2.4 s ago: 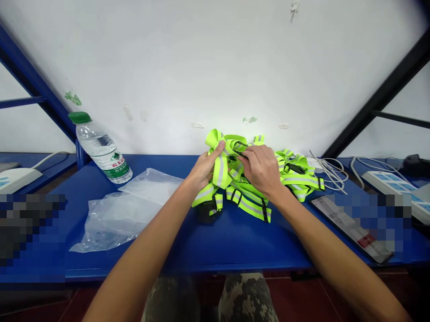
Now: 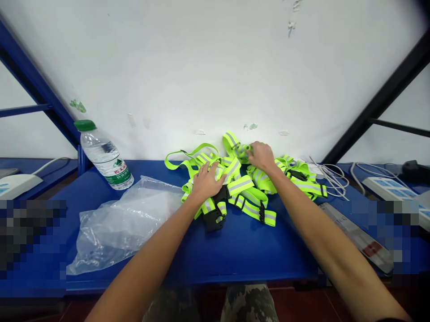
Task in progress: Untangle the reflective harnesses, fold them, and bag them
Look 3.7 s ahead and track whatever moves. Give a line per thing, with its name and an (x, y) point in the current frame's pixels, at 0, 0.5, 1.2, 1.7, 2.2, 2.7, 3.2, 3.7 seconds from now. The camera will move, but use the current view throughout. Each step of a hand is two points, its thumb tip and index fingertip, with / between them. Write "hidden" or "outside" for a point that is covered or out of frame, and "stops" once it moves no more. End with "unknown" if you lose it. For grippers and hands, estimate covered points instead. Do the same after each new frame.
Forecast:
neon yellow reflective harness: (241, 159) (247, 164) (227, 171) (237, 168) (232, 167) (233, 165) (227, 165) (228, 164)
left hand: (227, 174)/(218, 162) (239, 164)/(235, 159) (229, 169)/(226, 163) (230, 170)/(214, 148) (233, 166)/(231, 157) (225, 163)/(221, 157) (226, 166)/(221, 154) (227, 170)/(230, 164)
right hand: (247, 152)/(249, 150) (259, 136)/(257, 143) (232, 182)/(234, 176) (246, 162)/(256, 160) (243, 169)/(248, 160) (260, 159)/(263, 150) (230, 173)/(230, 169) (236, 175)/(233, 158)

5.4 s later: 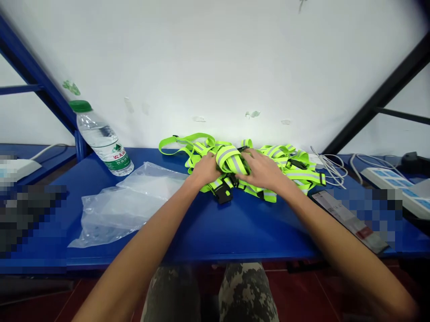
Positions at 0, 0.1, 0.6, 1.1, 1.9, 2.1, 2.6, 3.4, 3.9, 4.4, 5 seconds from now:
neon yellow reflective harness: (234, 184) (234, 184) (238, 181) (237, 178) (220, 171) hidden hidden (229, 148) (243, 137) (243, 179) (246, 180)
neon yellow reflective harness: (232, 159) (232, 154) (242, 150) (248, 149) stops
left hand: (225, 172)/(223, 161) (226, 166)/(220, 155) (221, 169)/(218, 152) (227, 191)/(231, 165) unknown
right hand: (237, 177)/(238, 158) (243, 161)/(242, 152) (246, 147)/(249, 142) (243, 177)/(241, 171) (247, 160)/(244, 157) (253, 154)/(253, 148) (237, 190)/(226, 168) (272, 113)/(263, 114) (371, 56)/(355, 65) (259, 142)/(252, 139) (276, 182)/(270, 149)

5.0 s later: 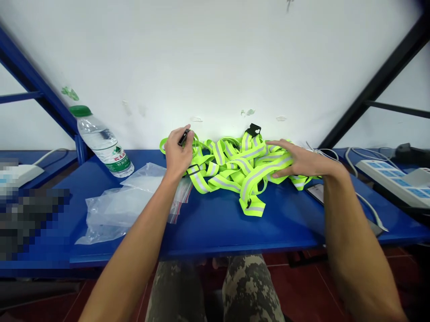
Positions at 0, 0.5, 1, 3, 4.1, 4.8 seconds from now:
neon yellow reflective harness: (239, 172) (237, 176) (235, 180) (245, 157) (236, 157) (234, 169)
left hand: (193, 132)/(192, 128) (228, 158)/(227, 155) (231, 159)/(228, 155) (185, 112)/(174, 110) (172, 82)/(162, 69) (219, 163)/(220, 161)
right hand: (273, 176)/(266, 145) (258, 149)/(256, 146) (242, 153)/(242, 146) (312, 92)/(307, 102) (288, 100)/(286, 107) (265, 138)/(272, 151)

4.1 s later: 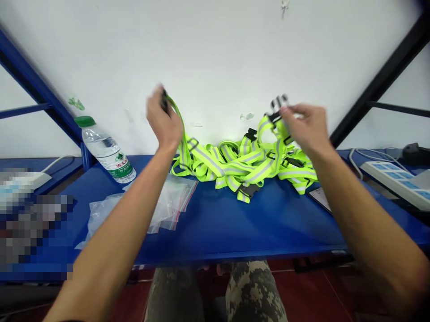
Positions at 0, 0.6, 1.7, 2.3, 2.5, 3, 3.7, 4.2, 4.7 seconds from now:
neon yellow reflective harness: (235, 163) (233, 175) (214, 177) (250, 140) (253, 145) (251, 145) (224, 162) (239, 147) (239, 146)
left hand: (171, 92)/(161, 80) (218, 169)/(219, 166) (165, 144)/(155, 140) (199, 172)/(208, 153) (216, 176)/(222, 159) (226, 126)/(232, 125) (233, 119)/(238, 124) (210, 127)/(203, 135) (183, 101)/(177, 119)
right hand: (285, 106)/(284, 113) (263, 144)/(270, 156) (241, 176)/(241, 178) (319, 70)/(330, 64) (292, 67)/(293, 77) (288, 109)/(291, 101) (229, 156)/(233, 144) (267, 114)/(269, 122) (281, 114)/(282, 108)

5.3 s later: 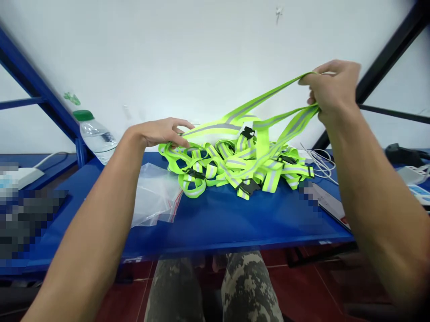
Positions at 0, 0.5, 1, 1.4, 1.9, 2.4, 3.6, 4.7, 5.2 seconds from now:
neon yellow reflective harness: (245, 136) (242, 145) (239, 114) (243, 151) (233, 149) (236, 139) (210, 112) (243, 143) (225, 157)
left hand: (189, 145)/(197, 130) (192, 118)/(200, 132) (186, 121)/(189, 130) (220, 149)/(208, 127) (221, 112)/(224, 105) (210, 111)/(209, 108) (207, 82)/(196, 48) unknown
right hand: (307, 78)/(317, 75) (283, 96)/(281, 107) (249, 79)/(255, 51) (237, 113)/(242, 104) (259, 187)/(260, 177) (319, 135)/(319, 131) (250, 151)/(248, 146) (242, 97)/(234, 98) (246, 169)/(234, 161)

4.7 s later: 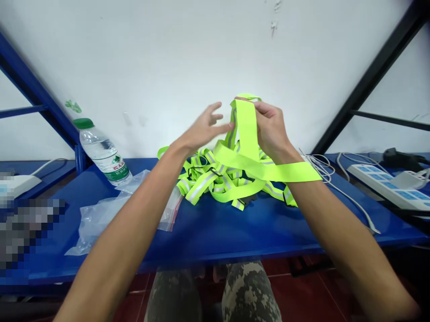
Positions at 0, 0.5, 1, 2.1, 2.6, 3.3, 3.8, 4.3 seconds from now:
neon yellow reflective harness: (243, 150) (226, 163) (222, 163) hidden (226, 147) (228, 137) (222, 164) (221, 165)
right hand: (242, 106)/(234, 106) (247, 175)/(235, 168) (262, 169)/(251, 165) (229, 139)/(231, 136) (246, 128)/(248, 128) (262, 96)/(261, 95) (234, 162)/(232, 155) (245, 167)/(239, 167)

